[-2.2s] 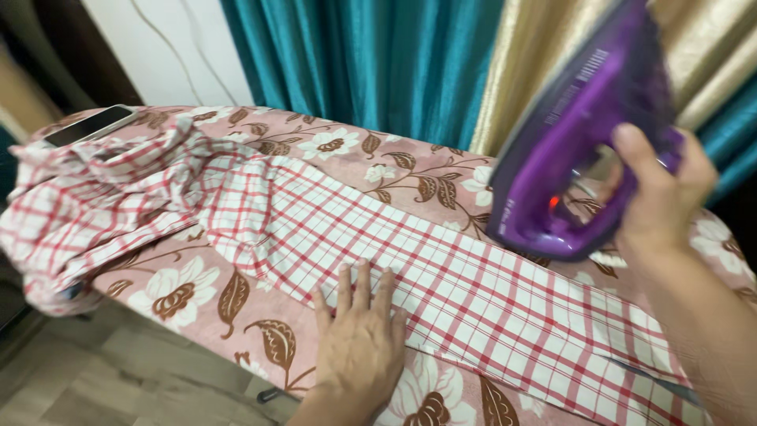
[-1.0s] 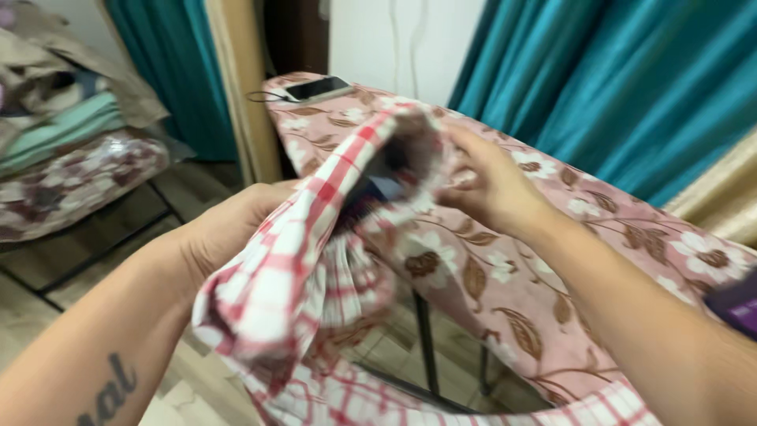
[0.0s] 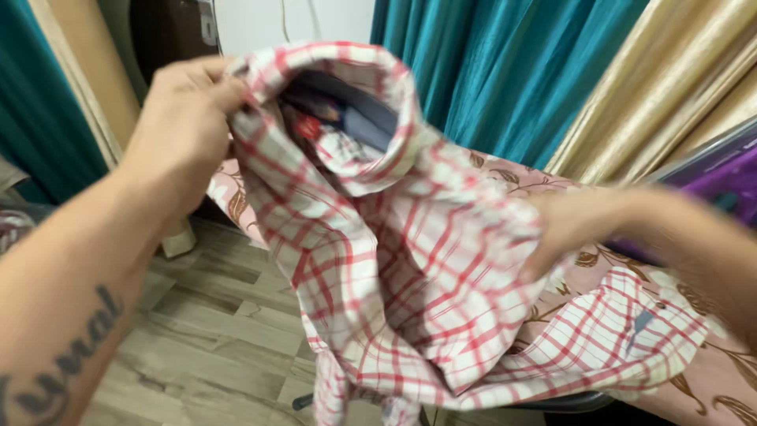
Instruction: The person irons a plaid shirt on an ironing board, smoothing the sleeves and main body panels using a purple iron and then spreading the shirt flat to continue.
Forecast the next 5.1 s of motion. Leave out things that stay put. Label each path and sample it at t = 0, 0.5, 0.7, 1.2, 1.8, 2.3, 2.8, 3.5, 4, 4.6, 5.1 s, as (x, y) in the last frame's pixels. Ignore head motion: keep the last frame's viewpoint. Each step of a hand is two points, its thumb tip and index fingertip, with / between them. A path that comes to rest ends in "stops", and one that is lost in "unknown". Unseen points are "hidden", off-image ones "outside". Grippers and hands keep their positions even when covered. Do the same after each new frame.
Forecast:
purple steam iron: (704, 195) (704, 195) (704, 195) (704, 195) (704, 195) (704, 195) outside (749, 203) stops
red and white plaid shirt: (408, 260) (425, 208) (440, 207) (417, 245) (402, 257) (490, 263) (419, 266) (412, 233) (447, 205) (458, 219) (488, 205)
left hand: (248, 88)/(275, 91) (188, 104)/(205, 97) (227, 141)/(230, 135) (449, 238)/(448, 223) (481, 215)/(465, 210) (479, 144)/(480, 130) (318, 151)/(310, 138) (328, 129)/(321, 119) (468, 210)/(481, 191) (540, 239)/(552, 228) (607, 296)/(602, 298)
right hand: (532, 279)/(500, 231) (577, 99)/(575, 90) (521, 101)/(533, 81) (545, 252)/(541, 237) (582, 304)/(591, 288) outside outside (607, 173)/(615, 184) (543, 281)/(546, 258) (701, 341)/(712, 348) (714, 322)/(725, 333)

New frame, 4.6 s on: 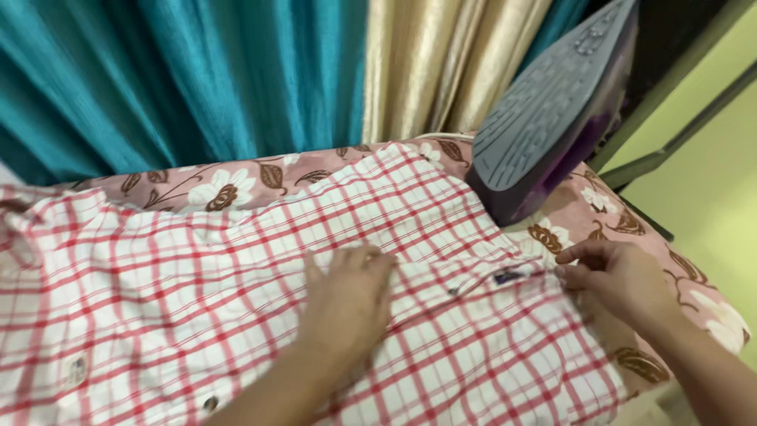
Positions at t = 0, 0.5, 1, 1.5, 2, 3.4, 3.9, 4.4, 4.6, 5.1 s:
purple steam iron: (554, 118) (554, 118) hidden hidden hidden (580, 100) (579, 90) stops
red and white plaid shirt: (272, 319) (292, 302) (207, 353) (164, 361) (150, 344) (380, 294) (330, 281) (297, 264) (307, 261) (317, 256)
left hand: (385, 285)/(390, 253) (484, 321)/(480, 320) outside outside outside (387, 144)/(382, 138) (287, 174)/(292, 156) (265, 192)/(268, 180) (279, 187)/(284, 176) (492, 242)/(498, 238)
right hand: (562, 268)/(569, 265) (564, 249)/(573, 249) (160, 192)/(158, 196) (162, 150)/(164, 141) (102, 132)/(97, 124) (599, 108)/(597, 80) (588, 231)/(568, 236) (508, 226)/(497, 211) (569, 232)/(548, 219) (554, 258)/(564, 252)

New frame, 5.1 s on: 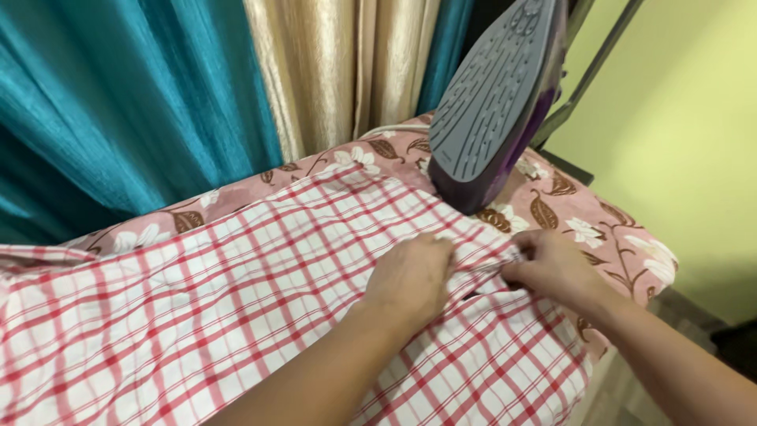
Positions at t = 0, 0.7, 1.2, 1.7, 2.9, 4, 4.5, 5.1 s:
red and white plaid shirt: (260, 325) (240, 367) outside outside outside outside (233, 401) (231, 377)
left hand: (445, 277)/(450, 269) (71, 292)/(71, 286) outside outside outside outside (63, 300)/(59, 277) (202, 169)/(179, 170)
right hand: (507, 270)/(515, 260) (370, 170)/(363, 176) (171, 271)/(170, 247) (108, 137)/(112, 148) outside (58, 382)/(46, 345) (376, 184)/(380, 191) (284, 299)/(275, 266)

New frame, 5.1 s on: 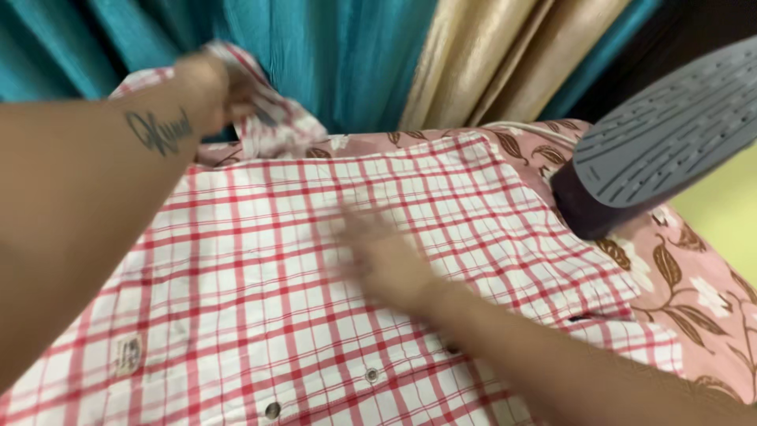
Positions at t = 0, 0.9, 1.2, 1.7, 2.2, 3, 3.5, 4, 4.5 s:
purple steam iron: (662, 142) (662, 142) (662, 142) (662, 142) (662, 142) (662, 142) (662, 142) (662, 142) (538, 244)
red and white plaid shirt: (296, 302) (303, 294) (303, 294) (339, 282) (326, 281) (370, 277) (268, 319) stops
left hand: (316, 101)/(291, 97) (303, 246)/(287, 203) (318, 235)/(299, 191) (595, 282)/(576, 272) (585, 270)/(569, 253) (447, 123)/(446, 129) (470, 114)/(466, 89) (599, 349)/(580, 301) (295, 277)/(277, 242)
right hand: (365, 246)/(361, 213) (415, 237)/(425, 200) (562, 281)/(557, 249) (594, 295)/(600, 303) (585, 264)/(576, 263) (588, 255)/(589, 248) (513, 253)/(498, 222) (703, 176)/(689, 147) (518, 259)/(451, 233)

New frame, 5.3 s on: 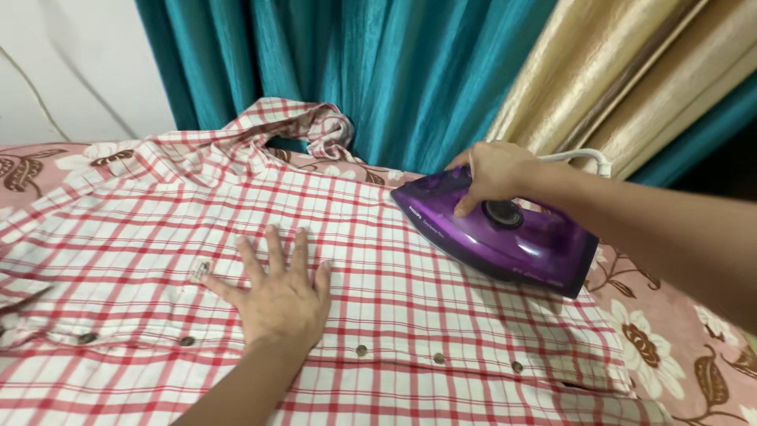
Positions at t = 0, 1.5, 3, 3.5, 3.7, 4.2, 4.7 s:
purple steam iron: (499, 231) (292, 226) (29, 181) (129, 211) (123, 205) (75, 246) (301, 207)
left hand: (323, 269)/(298, 227) outside (4, 279)/outside outside outside/(6, 262) outside outside/(0, 266)
right hand: (462, 218)/(451, 177) (289, 236)/(276, 186) (75, 170)/(66, 131) (148, 207)/(141, 163) (136, 207)/(133, 168) (108, 243)/(78, 197) (305, 216)/(274, 165)

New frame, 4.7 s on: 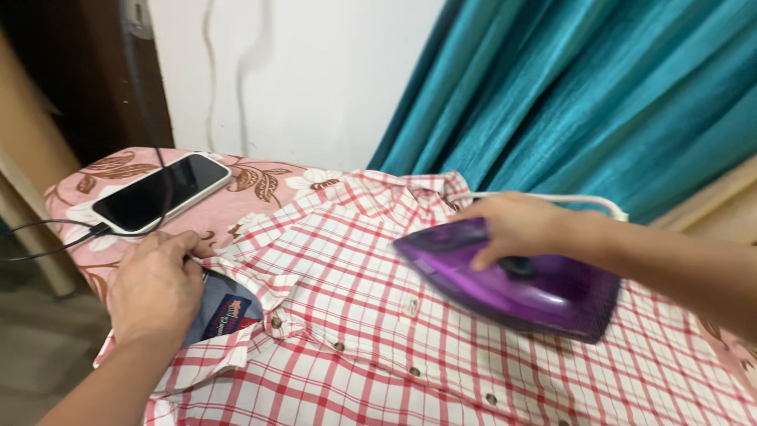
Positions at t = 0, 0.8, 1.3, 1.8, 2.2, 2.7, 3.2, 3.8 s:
purple steam iron: (511, 278) (563, 374) outside outside outside (731, 380) (584, 333) (509, 309)
red and white plaid shirt: (432, 337) (432, 337) (432, 337) (432, 337) (432, 337) (432, 337) (432, 337) (415, 347)
left hand: (193, 263)/(204, 254) (415, 283)/(409, 229) (505, 327)/(478, 276) (517, 335)/(502, 288) outside (542, 415)/(533, 377) (312, 359)/(312, 333) (192, 350)/(165, 341)
right hand: (475, 276)/(444, 221) (518, 369)/(467, 301) (723, 364)/(691, 313) outside outside/(748, 372) (687, 353)/(665, 304) (549, 317)/(528, 257) (482, 303)/(434, 242)

